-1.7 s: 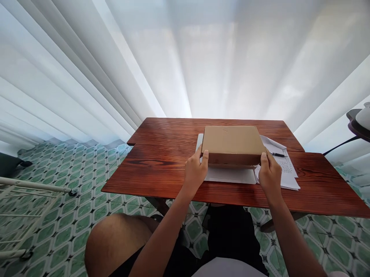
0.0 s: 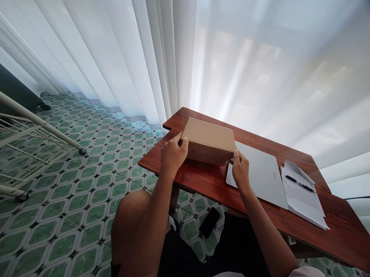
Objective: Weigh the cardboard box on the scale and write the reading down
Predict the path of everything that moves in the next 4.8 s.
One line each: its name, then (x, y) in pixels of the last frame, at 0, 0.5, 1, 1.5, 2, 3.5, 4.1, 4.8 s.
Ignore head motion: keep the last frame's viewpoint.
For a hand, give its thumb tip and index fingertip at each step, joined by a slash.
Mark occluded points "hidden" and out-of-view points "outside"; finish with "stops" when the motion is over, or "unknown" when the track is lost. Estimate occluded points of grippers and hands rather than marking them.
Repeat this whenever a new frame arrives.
brown cardboard box: (208, 141) (207, 143) (204, 144) (200, 144) stops
black pen: (299, 183) (299, 183) (299, 183) (299, 183) (299, 183) (299, 183) (299, 183) (317, 181)
left hand: (185, 138)/(185, 133) (183, 139)/(184, 137) (185, 140)/(182, 141) (187, 139)/(180, 130) (262, 189)/(274, 182) (326, 271)/(319, 268) (315, 231)/(318, 224) (307, 228)/(309, 221)
right hand: (237, 150)/(230, 147) (233, 153)/(227, 150) (230, 155)/(226, 150) (235, 159)/(228, 152) (266, 195)/(266, 208) (314, 224)/(316, 242) (305, 187)/(304, 180) (314, 184)/(315, 184)

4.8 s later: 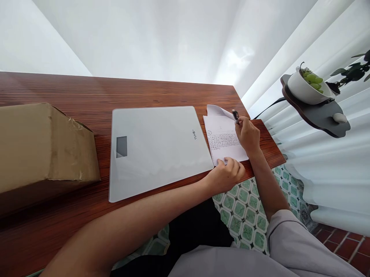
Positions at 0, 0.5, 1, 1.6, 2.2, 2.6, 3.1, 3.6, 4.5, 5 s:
black pen: (238, 119) (244, 144) (247, 143) (245, 143) (243, 142) (245, 143) (246, 141) (245, 142) (254, 141) (227, 129)
left hand: (235, 173)/(236, 164) (235, 172)/(234, 168) (235, 172)/(231, 169) (234, 172)/(230, 170) (234, 172)/(231, 169) (234, 172)/(231, 169) (233, 171)/(231, 169) (233, 171)/(231, 168) (232, 172)/(232, 165) (233, 173)/(233, 163)
right hand: (236, 123)/(237, 121) (232, 138)/(227, 141) (223, 142)/(231, 147) (223, 140)/(229, 148) (223, 141)/(229, 148) (223, 140)/(228, 148) (225, 139)/(229, 147) (224, 141)/(230, 148) (246, 124)/(248, 126) (237, 131)/(238, 125)

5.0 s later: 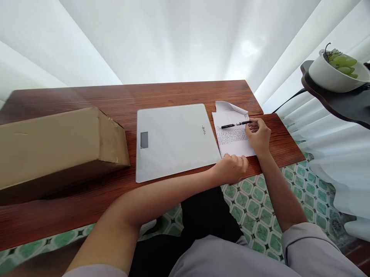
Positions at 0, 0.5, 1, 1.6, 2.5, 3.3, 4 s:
brown cardboard box: (65, 152) (65, 152) (65, 152) (65, 152) (65, 152) (68, 152) (74, 151)
left hand: (242, 167)/(242, 158) (241, 167)/(240, 159) (206, 186)/(204, 181) (168, 189)/(158, 194) (158, 195)/(158, 196) outside outside
right hand: (247, 126)/(249, 120) (250, 125)/(248, 125) (254, 123)/(255, 130) (162, 159)/(169, 165) (126, 204)/(144, 203) (77, 157)/(113, 120) (70, 171)/(101, 133)

